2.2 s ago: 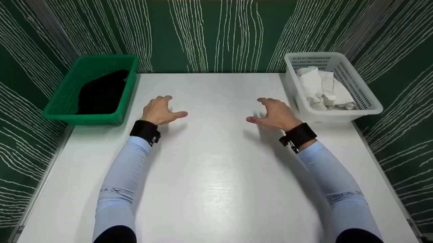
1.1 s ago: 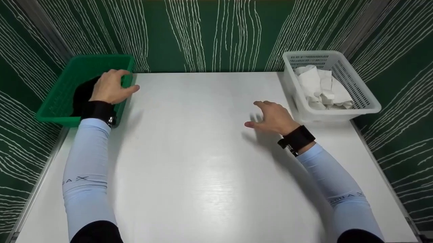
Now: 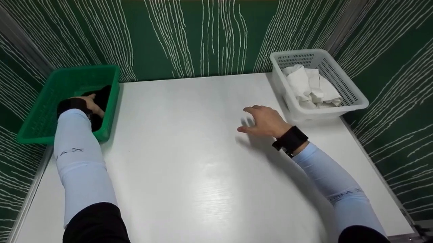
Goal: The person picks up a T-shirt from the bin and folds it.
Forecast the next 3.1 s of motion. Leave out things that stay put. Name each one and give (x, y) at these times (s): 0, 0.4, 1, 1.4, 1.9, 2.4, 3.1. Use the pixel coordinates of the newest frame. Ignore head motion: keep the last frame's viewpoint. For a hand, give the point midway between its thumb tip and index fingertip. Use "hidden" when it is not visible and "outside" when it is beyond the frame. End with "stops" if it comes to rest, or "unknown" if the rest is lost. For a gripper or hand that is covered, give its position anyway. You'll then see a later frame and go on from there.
black T-shirt: (99, 100) (89, 100) (78, 84) (95, 67) (169, 90) (199, 117) (218, 82)
left hand: (108, 103) (99, 107) (84, 84) (101, 58) (175, 75) (197, 101) (152, 71)
right hand: (250, 119) (250, 120) (252, 120) (250, 120) (243, 121) (233, 115) (280, 61)

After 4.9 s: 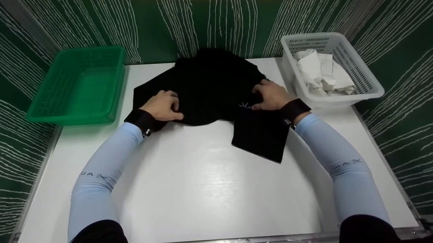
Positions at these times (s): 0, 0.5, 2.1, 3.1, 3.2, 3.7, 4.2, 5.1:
black T-shirt: (215, 93) (216, 98) (218, 107) (219, 100) (220, 100) (221, 108) (217, 114) (213, 102)
left hand: (187, 113) (165, 94) (167, 64) (178, 103) (174, 106) (148, 119) (143, 154) (136, 117)
right hand: (262, 101) (273, 116) (266, 59) (259, 132) (264, 150) (279, 163) (290, 148) (286, 101)

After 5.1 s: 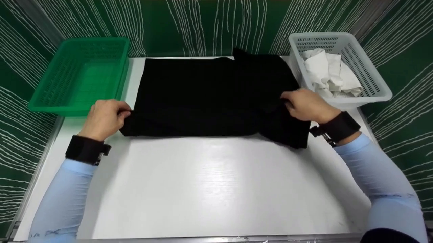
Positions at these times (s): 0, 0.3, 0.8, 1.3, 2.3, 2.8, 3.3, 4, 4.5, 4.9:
black T-shirt: (218, 99) (218, 96) (217, 92) (219, 92) (217, 94) (218, 94) (218, 94) (218, 92) (215, 101) (214, 109)
left hand: (139, 111) (143, 94) (149, 82) (161, 121) (167, 117) (233, 113) (191, 107) (186, 108) (184, 120) (183, 129)
right hand: (292, 101) (287, 80) (278, 66) (304, 118) (303, 120) (234, 110) (272, 106) (267, 109) (266, 122) (267, 130)

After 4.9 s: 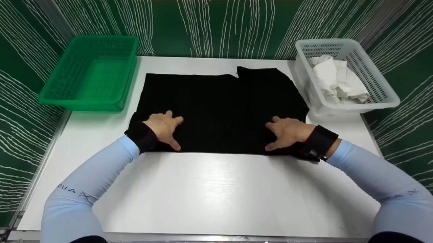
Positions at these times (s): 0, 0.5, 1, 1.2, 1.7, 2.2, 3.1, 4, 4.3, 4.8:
black T-shirt: (221, 114) (223, 114) (222, 114) (222, 114) (222, 114) (222, 115) (221, 127) stops
left hand: (190, 133) (180, 93) (176, 82) (175, 80) (171, 80) (165, 80) (149, 100) (168, 100) stops
right hand: (275, 135) (278, 94) (277, 86) (277, 84) (279, 73) (287, 70) (308, 111) (306, 98) (306, 99) (310, 119)

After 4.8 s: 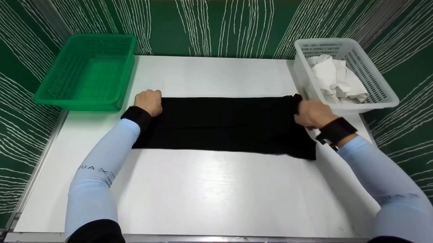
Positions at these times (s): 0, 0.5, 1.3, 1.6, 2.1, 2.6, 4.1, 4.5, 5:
left hand: (164, 101) (167, 103) (168, 103) (168, 103) (168, 102) (226, 111) (174, 111) (183, 119) (200, 130)
right hand: (309, 119) (308, 129) (305, 143) (307, 139) (314, 136) (251, 114) (275, 122) (264, 126) (255, 103)

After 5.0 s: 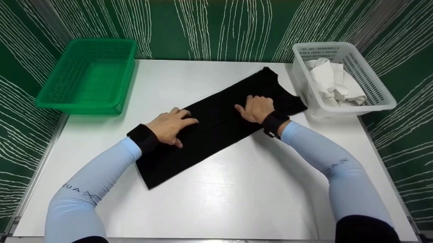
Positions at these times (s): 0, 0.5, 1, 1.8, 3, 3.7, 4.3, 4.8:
black T-shirt: (218, 124) (218, 130) (226, 132) (229, 132) (229, 132) (228, 123) (230, 109) (229, 102)
left hand: (200, 132) (223, 149) (246, 151) (242, 155) (224, 197) (229, 174) (223, 116) (220, 85)
right hand: (254, 105) (240, 92) (225, 91) (232, 107) (261, 195) (246, 179) (258, 125) (251, 93)

